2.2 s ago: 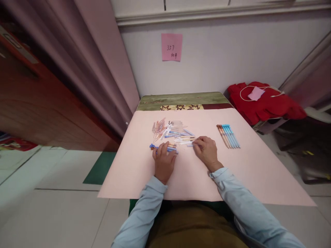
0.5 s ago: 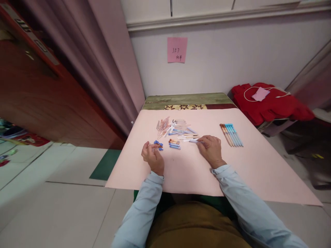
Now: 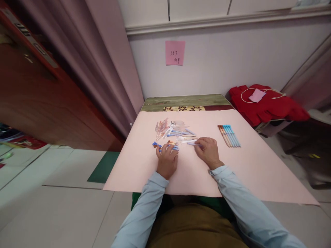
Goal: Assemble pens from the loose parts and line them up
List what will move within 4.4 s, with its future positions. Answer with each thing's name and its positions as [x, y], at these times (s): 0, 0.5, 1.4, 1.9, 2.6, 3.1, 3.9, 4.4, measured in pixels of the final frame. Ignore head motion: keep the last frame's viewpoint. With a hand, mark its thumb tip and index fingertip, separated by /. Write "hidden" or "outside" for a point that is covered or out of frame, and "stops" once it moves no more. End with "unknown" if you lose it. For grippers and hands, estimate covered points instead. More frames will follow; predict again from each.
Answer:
peach pen grip section with brown tip: [173, 141] [173, 141] [173, 141] [173, 141] [171, 141] [173, 157] [167, 152] [172, 149]
left hand: [176, 156]/[179, 154] [175, 154]/[177, 151] [159, 150]/[159, 144] [156, 150]/[148, 143] [160, 149]/[158, 145] [176, 157]/[175, 154] [166, 148]/[167, 151] [170, 147]/[172, 151]
right hand: [197, 145]/[196, 144] [195, 144]/[194, 144] [204, 139]/[203, 139] [175, 141]/[175, 141] [175, 140]/[174, 140] [175, 159]/[178, 157] [188, 148]/[186, 147] [189, 148]/[187, 147]

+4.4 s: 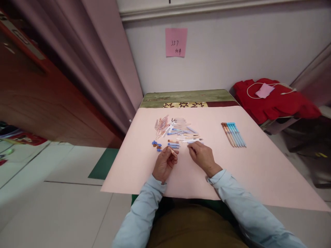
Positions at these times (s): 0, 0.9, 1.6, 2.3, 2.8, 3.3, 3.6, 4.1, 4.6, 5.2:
peach pen grip section with brown tip: [173, 152] [175, 156] [177, 160] [172, 153] [171, 148] [180, 158] [181, 158] [169, 149] [171, 149] [174, 150]
left hand: [171, 148]/[172, 151] [176, 155]/[176, 155] [178, 159]/[177, 159] [170, 150]/[172, 151] [169, 146]/[171, 147] [180, 154]/[182, 156] [180, 154]/[181, 156] [168, 145]/[170, 146] [170, 147]/[171, 145] [176, 151]/[176, 146]
right hand: [190, 148]/[188, 147] [190, 146]/[190, 146] [167, 137]/[168, 135] [192, 141]/[192, 143] [188, 147]/[187, 146] [178, 148]/[179, 143] [177, 146]/[179, 143] [192, 138]/[192, 137] [202, 139]/[201, 139] [204, 138]/[204, 137]

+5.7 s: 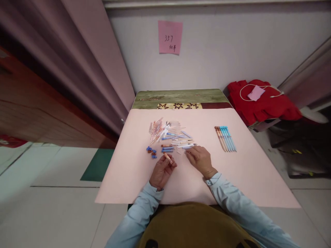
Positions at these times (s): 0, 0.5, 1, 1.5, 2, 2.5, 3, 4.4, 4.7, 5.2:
right hand: [187, 153]/[186, 151] [186, 153]/[186, 153] [188, 153]/[188, 153] [178, 163]/[176, 162] [169, 166]/[173, 163] [188, 153]/[188, 153] [177, 149]/[176, 148] [174, 163]/[175, 163] stops

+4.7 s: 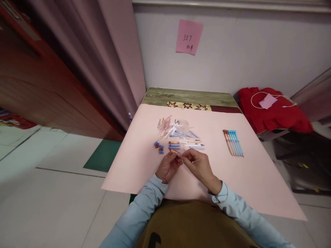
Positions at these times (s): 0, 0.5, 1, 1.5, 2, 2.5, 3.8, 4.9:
right hand: [183, 158]/[183, 159] [181, 158]/[181, 158] [186, 152]/[186, 155] [181, 162]/[177, 154] [193, 147]/[191, 147] [187, 142]/[187, 144] [190, 137]/[189, 138] [181, 156]/[179, 156]

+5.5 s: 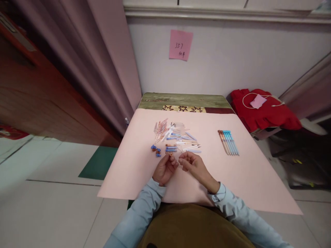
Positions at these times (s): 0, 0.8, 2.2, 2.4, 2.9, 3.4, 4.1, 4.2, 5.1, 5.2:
peach pen grip section with brown tip: [171, 156] [170, 155] [169, 153] [169, 153] [167, 142] [168, 142] [170, 145] [170, 145] [173, 149] [173, 149]
thin white ink refill: [190, 145] [190, 145] [180, 157] [181, 157] [178, 144] [179, 145] [180, 149] [180, 149] hidden hidden
peach pen barrel: hidden hidden hidden hidden [191, 139] [198, 151] [192, 155] [191, 155] [189, 159] [189, 159]
left hand: [171, 154]/[172, 156] [171, 154]/[171, 154] [169, 153]/[171, 153] [168, 152]/[170, 152] [166, 144]/[167, 144] [167, 143]/[167, 144] [171, 145]/[172, 146] [173, 146]/[173, 146] [176, 149]/[177, 150] [176, 149]/[177, 149]
right hand: [179, 160]/[180, 160] [202, 147]/[199, 146] [191, 152]/[189, 152] [196, 143]/[193, 143] [192, 143]/[192, 144] [197, 151]/[193, 149] [193, 155]/[189, 152] [191, 156]/[189, 154] [190, 161]/[188, 157] [191, 161]/[188, 157]

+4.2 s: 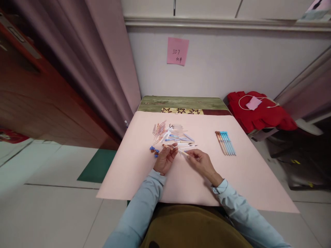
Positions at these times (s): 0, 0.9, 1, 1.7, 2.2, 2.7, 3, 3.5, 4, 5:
peach pen grip section with brown tip: [168, 146] [171, 150] [171, 150] [174, 154] [174, 154] [173, 154] [173, 153] [173, 154] [171, 153] [175, 155]
peach pen barrel: [189, 156] [187, 159] [187, 159] [186, 163] [186, 163] [185, 161] [183, 161] [183, 161] [183, 161] [184, 167]
left hand: [171, 147]/[171, 147] [173, 149]/[175, 150] [173, 150]/[175, 150] [176, 153]/[177, 153] [178, 155]/[180, 156] [177, 156]/[177, 154] [177, 155]/[178, 154] [178, 156]/[178, 154] [175, 153]/[175, 153] [179, 157]/[179, 157]
right hand: [189, 157]/[187, 154] [188, 161]/[185, 157] [188, 161]/[186, 157] [184, 162]/[186, 162] [186, 162]/[187, 163] [183, 161]/[185, 161] [183, 158]/[183, 165] [184, 157]/[184, 170] [185, 164]/[187, 165] [186, 165]/[182, 171]

